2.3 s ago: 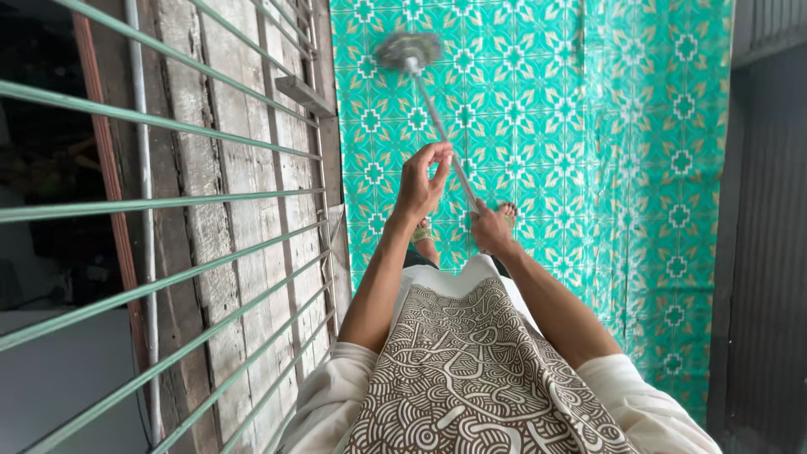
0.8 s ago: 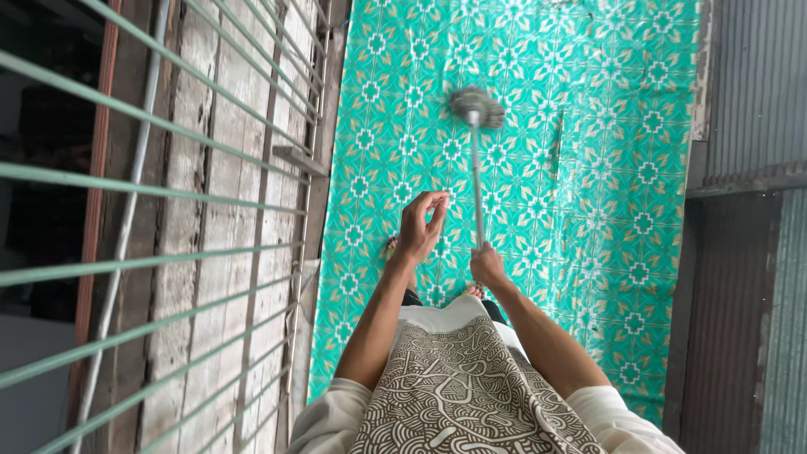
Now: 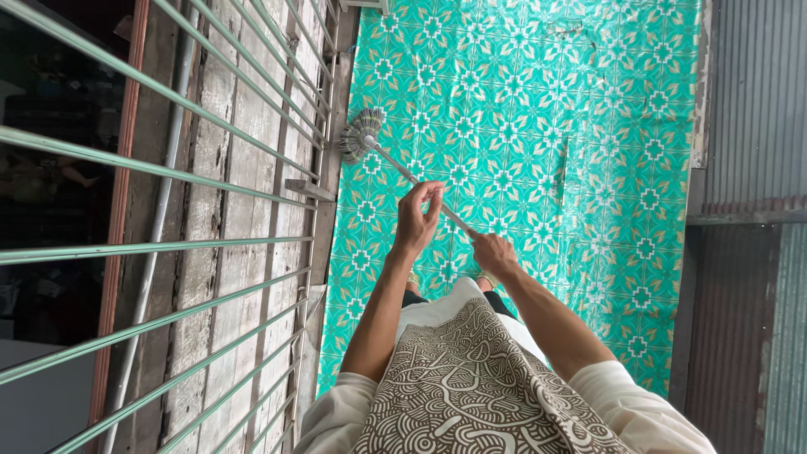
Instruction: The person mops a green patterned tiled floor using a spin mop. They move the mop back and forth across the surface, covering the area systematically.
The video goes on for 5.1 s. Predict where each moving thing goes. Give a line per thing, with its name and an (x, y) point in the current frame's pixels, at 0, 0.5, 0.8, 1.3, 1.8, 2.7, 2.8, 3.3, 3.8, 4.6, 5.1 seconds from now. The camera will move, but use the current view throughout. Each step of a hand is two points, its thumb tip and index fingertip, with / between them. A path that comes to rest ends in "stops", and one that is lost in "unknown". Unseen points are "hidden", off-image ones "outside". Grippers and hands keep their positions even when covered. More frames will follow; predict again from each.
grey spin mop: (406, 174) (509, 155) (554, 170) (521, 171) (424, 164) (500, 157) (515, 153) (541, 171) (480, 164) (474, 168) (556, 164)
left hand: (441, 191)/(442, 183) (486, 185)/(486, 177) (491, 181)/(493, 173) (427, 184)/(427, 174) (422, 198)/(423, 186) (524, 187)/(525, 177) (534, 185)/(535, 174) (505, 188)/(508, 177) (463, 190)/(466, 182) (522, 186)/(523, 181) (553, 186)/(557, 180)
right hand: (474, 245)/(467, 230) (532, 236)/(537, 220) (540, 241)/(546, 243) (485, 227)/(494, 232) (456, 241)/(463, 239) (543, 238)/(545, 227) (543, 242)/(547, 234) (503, 240)/(512, 244) (466, 237)/(476, 237) (529, 247)/(524, 229) (550, 253)/(561, 240)

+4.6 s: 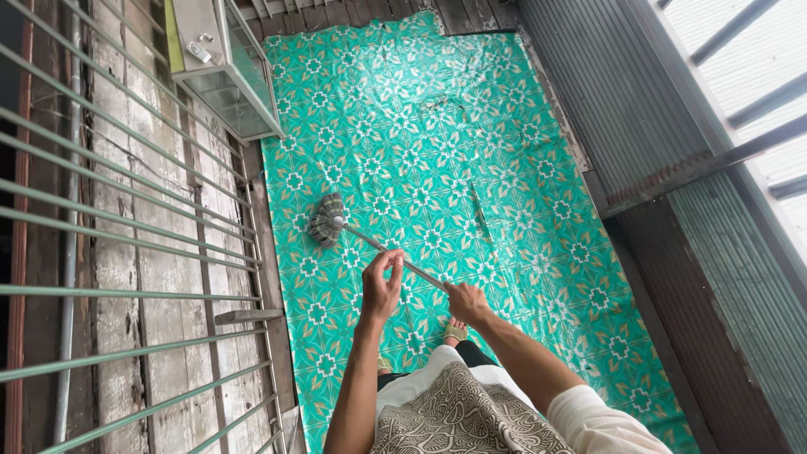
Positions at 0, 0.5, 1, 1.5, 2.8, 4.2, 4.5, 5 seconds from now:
grey spin mop: (380, 247) (449, 219) (426, 222) (340, 251) (459, 222) (309, 278) (340, 264) (414, 255)
left hand: (400, 257)/(402, 251) (425, 248)/(427, 241) (370, 263)/(373, 255) (317, 277)/(318, 266) (389, 255)/(392, 245) (346, 316)/(349, 307) (348, 313)/(351, 303) (345, 306)/(349, 298)
right hand: (455, 299)/(446, 284) (477, 297)/(482, 282) (434, 289)/(443, 282) (392, 308)/(393, 294) (472, 287)/(483, 287) (372, 333)/(374, 323) (390, 330)/(397, 318) (422, 318)/(431, 314)

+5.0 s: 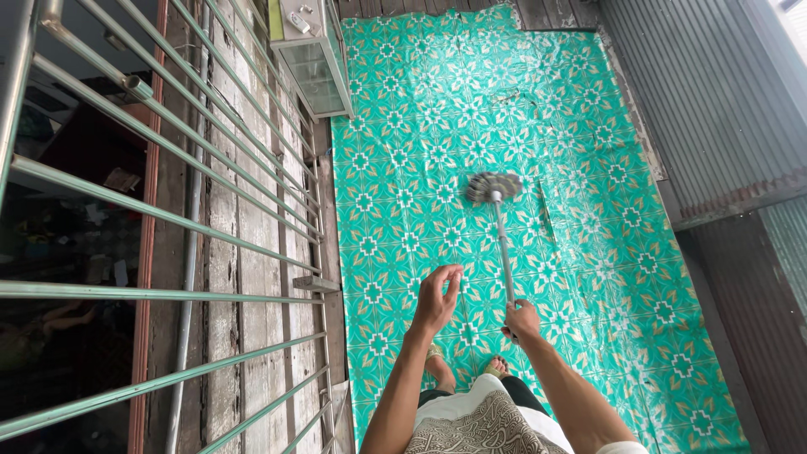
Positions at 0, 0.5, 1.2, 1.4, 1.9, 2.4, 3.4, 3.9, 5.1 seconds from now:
grey spin mop: (503, 238) (510, 241) (459, 242) (486, 227) (587, 196) (546, 177) (453, 157) (487, 120) (547, 69)
left hand: (459, 275)/(461, 267) (478, 271)/(481, 263) (534, 242)/(535, 236) (563, 230)/(562, 224) (580, 220)/(578, 214) (543, 178)/(541, 171) (715, 83)/(729, 97) outside (527, 67)/(525, 68)
right hand: (508, 302)/(514, 300) (496, 306)/(502, 307) (521, 295)/(517, 280) (546, 284)/(541, 270) (587, 260)/(592, 260) (544, 236)/(546, 238) (501, 214)/(502, 205) (513, 179)/(517, 176) (571, 126)/(572, 123)

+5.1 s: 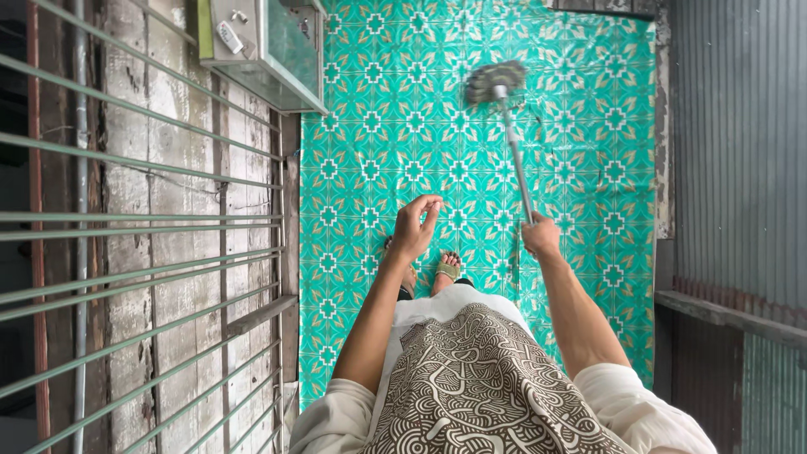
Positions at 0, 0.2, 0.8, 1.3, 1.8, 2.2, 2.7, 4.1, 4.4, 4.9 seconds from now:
grey spin mop: (513, 143) (568, 152) (498, 121) (359, 121) (441, 90) (565, 118) (528, 107) (533, 87) (599, 128) (574, 124)
left hand: (438, 204)/(441, 199) (451, 203)/(452, 197) (406, 164)/(409, 160) (351, 125)/(356, 123) (381, 106)/(387, 106) (407, 101)/(412, 100) (430, 87)/(434, 83) (483, 94)/(491, 95) (521, 104)/(532, 107) (543, 137)/(553, 143)
right hand: (522, 224)/(529, 214) (546, 227)/(549, 229) (484, 189)/(490, 187) (415, 191)/(414, 174) (467, 167)/(473, 154) (529, 179)/(536, 186) (497, 167)/(504, 171) (523, 167)/(527, 170) (547, 187)/(551, 194) (529, 197)/(530, 196)

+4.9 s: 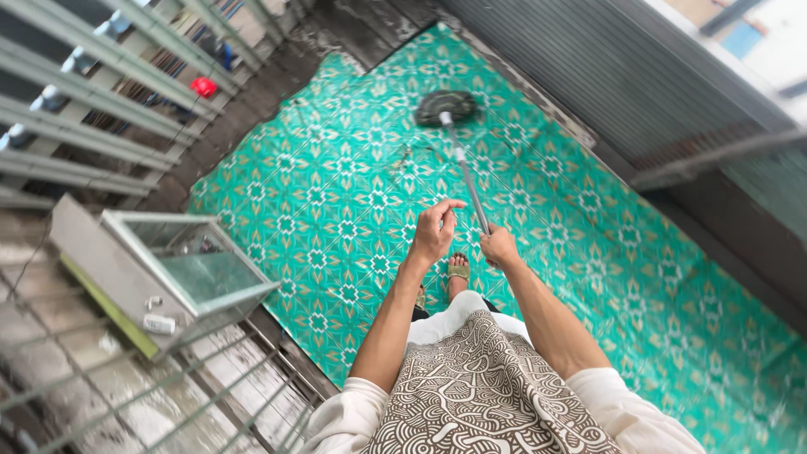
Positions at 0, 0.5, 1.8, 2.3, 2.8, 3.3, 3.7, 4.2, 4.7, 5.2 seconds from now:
grey spin mop: (462, 159) (495, 204) (537, 277) (572, 314) (652, 402) (607, 397) (514, 352) (508, 369) (537, 394) outside
left hand: (452, 210)/(462, 205) (469, 245)/(478, 239) (540, 343)/(548, 335) (584, 383)/(591, 375) (606, 407)/(614, 400) (523, 401)/(529, 394) (488, 436)/(495, 429) (488, 453)/(495, 443) outside outside
right hand: (483, 235)/(482, 231) (496, 295)/(504, 282) (516, 359)/(525, 349) (567, 408)/(575, 392) outside (541, 437)/(546, 439) (492, 443)/(502, 427) outside/(517, 447) outside outside

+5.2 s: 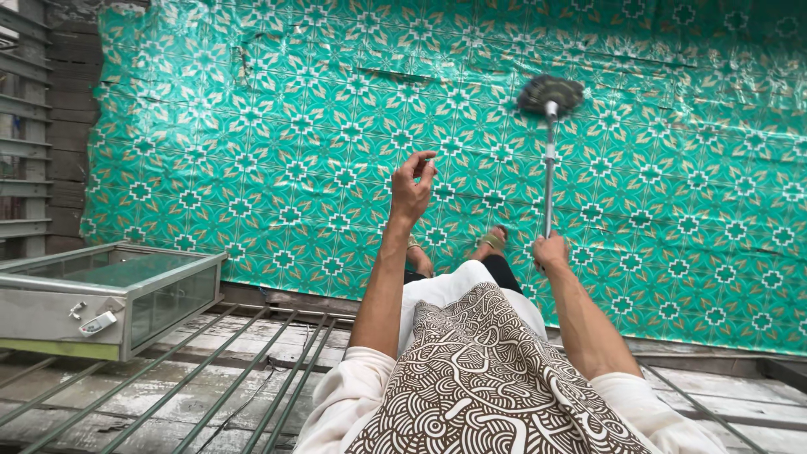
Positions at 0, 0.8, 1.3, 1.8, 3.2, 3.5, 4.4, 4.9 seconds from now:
grey spin mop: (550, 155) (505, 122) (552, 124) (615, 150) (521, 142) (547, 132) (516, 121) (544, 80)
left hand: (431, 163)/(435, 154) (508, 153)/(511, 143) (549, 143)/(552, 132) (555, 146)/(560, 135) (562, 124)/(571, 114) (550, 129)/(558, 120) (567, 168)/(567, 143) (785, 347)/outside
right hand: (541, 237)/(543, 237) (527, 210)/(526, 202) (564, 212)/(568, 200) (569, 214)/(574, 220) (566, 218)/(567, 206) (601, 213)/(590, 213) (534, 203)/(538, 189) (585, 126)/(589, 126)

